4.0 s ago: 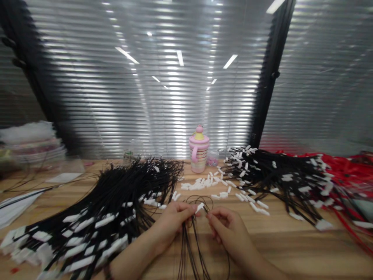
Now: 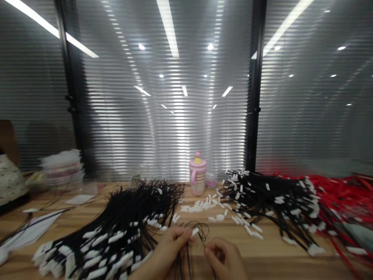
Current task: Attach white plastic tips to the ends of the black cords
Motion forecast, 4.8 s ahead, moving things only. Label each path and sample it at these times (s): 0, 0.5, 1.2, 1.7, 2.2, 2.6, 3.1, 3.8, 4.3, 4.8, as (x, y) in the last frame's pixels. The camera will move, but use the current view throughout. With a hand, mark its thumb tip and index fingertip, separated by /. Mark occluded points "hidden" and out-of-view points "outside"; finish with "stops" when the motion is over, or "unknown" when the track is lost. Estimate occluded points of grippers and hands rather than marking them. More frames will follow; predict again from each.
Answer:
bunch of black cords with white tip: (188, 245) (186, 240) (189, 247) (191, 256) (191, 255) (189, 251) (189, 250) (189, 250) (189, 250) (191, 255)
left hand: (194, 228)/(194, 244) (189, 224)/(188, 236) (198, 230)/(196, 246) (199, 232)/(199, 243) (199, 230)/(201, 241) (197, 227)/(198, 238) (196, 224)/(197, 234) (196, 224)/(197, 235) (196, 225)/(197, 235) (198, 230)/(199, 245)
right hand: (206, 250)/(206, 257) (202, 263)/(204, 260) (215, 238)/(204, 232) (218, 231)/(219, 218) outside/(196, 274) (234, 235)/(228, 238) (220, 219)/(216, 212) (205, 245)/(207, 255) (204, 243)/(208, 253) (211, 245)/(212, 255)

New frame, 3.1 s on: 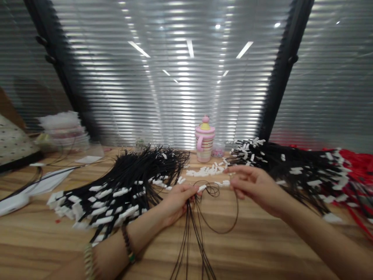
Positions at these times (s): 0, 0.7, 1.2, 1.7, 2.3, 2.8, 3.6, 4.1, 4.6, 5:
bunch of black cords with white tip: (193, 208) (193, 207) (194, 208) (195, 212) (195, 213) (194, 212) (194, 215) (193, 221) (190, 215) (190, 213)
left hand: (201, 186)/(201, 194) (201, 186)/(202, 195) (201, 186)/(202, 195) (204, 191)/(203, 204) (204, 192)/(204, 204) (204, 192)/(204, 202) (209, 197)/(208, 209) (209, 200)/(207, 208) (203, 190)/(202, 198) (203, 190)/(202, 197)
right hand: (230, 183)/(225, 176) (210, 205)/(212, 212) (210, 203)/(213, 211) (217, 205)/(217, 213) (216, 205)/(213, 213) (214, 204)/(212, 212) (215, 199)/(209, 197) (214, 227)/(206, 225) (228, 176)/(223, 184) (264, 148)/(255, 148)

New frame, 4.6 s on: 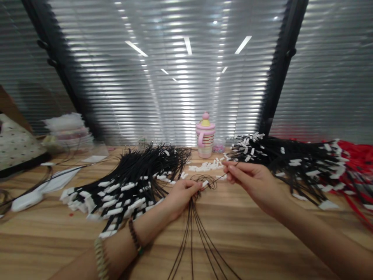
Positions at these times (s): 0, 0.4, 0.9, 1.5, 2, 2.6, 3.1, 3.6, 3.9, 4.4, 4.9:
left hand: (205, 183)/(204, 191) (205, 183)/(204, 190) (206, 183)/(204, 192) (206, 183)/(205, 193) (206, 185)/(206, 195) (208, 187)/(206, 200) (205, 185)/(206, 196) stops
right hand: (228, 167)/(224, 176) (261, 140)/(253, 141) (211, 192)/(212, 202) (212, 192)/(216, 203) (212, 193)/(216, 203) (216, 195)/(217, 202) (214, 193)/(215, 201) (214, 193)/(213, 202) (215, 190)/(215, 196) stops

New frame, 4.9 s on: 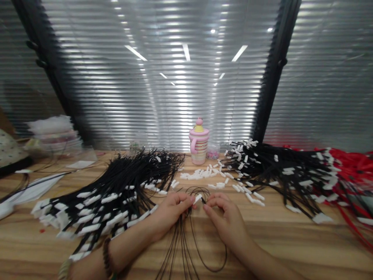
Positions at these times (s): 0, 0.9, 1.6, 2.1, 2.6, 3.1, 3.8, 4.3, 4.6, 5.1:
bunch of black cords with white tip: (184, 219) (185, 224) (184, 224) (179, 206) (182, 221) (183, 229) (187, 230) (190, 229) (187, 228) (192, 230)
left hand: (195, 196)/(195, 209) (198, 201)/(198, 216) (198, 203)/(199, 211) (184, 183)/(185, 186) (196, 206)/(196, 217) (200, 205)/(199, 216) (202, 204)/(201, 212) (199, 205)/(197, 214) (202, 204)/(198, 215) (201, 210)/(201, 215)
right hand: (207, 206)/(205, 210) (207, 208)/(209, 216) (206, 208)/(207, 216) (199, 219)/(198, 221) (206, 217)/(201, 209) (225, 193)/(222, 183) (187, 234)/(189, 248) (191, 235)/(192, 246) (202, 208)/(200, 204) (206, 203)/(202, 212)

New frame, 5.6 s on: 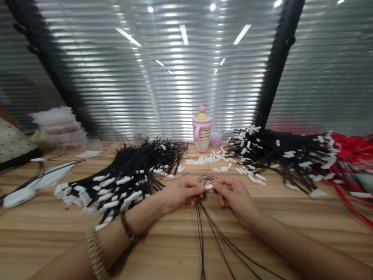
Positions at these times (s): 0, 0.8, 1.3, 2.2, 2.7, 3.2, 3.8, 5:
bunch of black cords with white tip: (201, 205) (199, 203) (200, 200) (194, 198) stops
left hand: (207, 189)/(209, 194) (206, 187)/(206, 193) (204, 181)/(205, 189) (199, 176)/(199, 180) (198, 177)/(197, 178) (198, 177)/(197, 178) (198, 177)/(197, 179) (198, 177)/(199, 184)
right hand: (213, 182)/(212, 187) (214, 185)/(221, 187) (201, 204)/(202, 215) (235, 183)/(226, 186) (225, 169)/(221, 172) (214, 199)/(219, 215) (215, 201)/(220, 214) (216, 199)/(218, 212)

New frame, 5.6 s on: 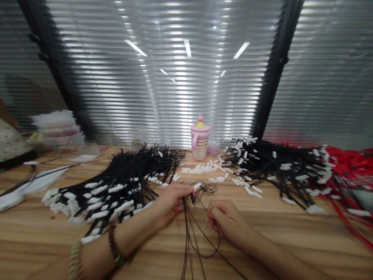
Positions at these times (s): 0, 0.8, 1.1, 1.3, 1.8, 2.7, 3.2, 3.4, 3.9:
bunch of black cords with white tip: (191, 211) (193, 217) stops
left hand: (196, 187)/(195, 197) (199, 193)/(199, 200) (199, 195)/(200, 201) (201, 195)/(202, 202) (199, 192)/(201, 200) (201, 193)/(202, 201) stops
right hand: (211, 212)/(212, 226) (204, 206)/(202, 206) (205, 208)/(204, 212) (205, 208)/(204, 213) (205, 205)/(205, 207) (206, 202)/(204, 207) stops

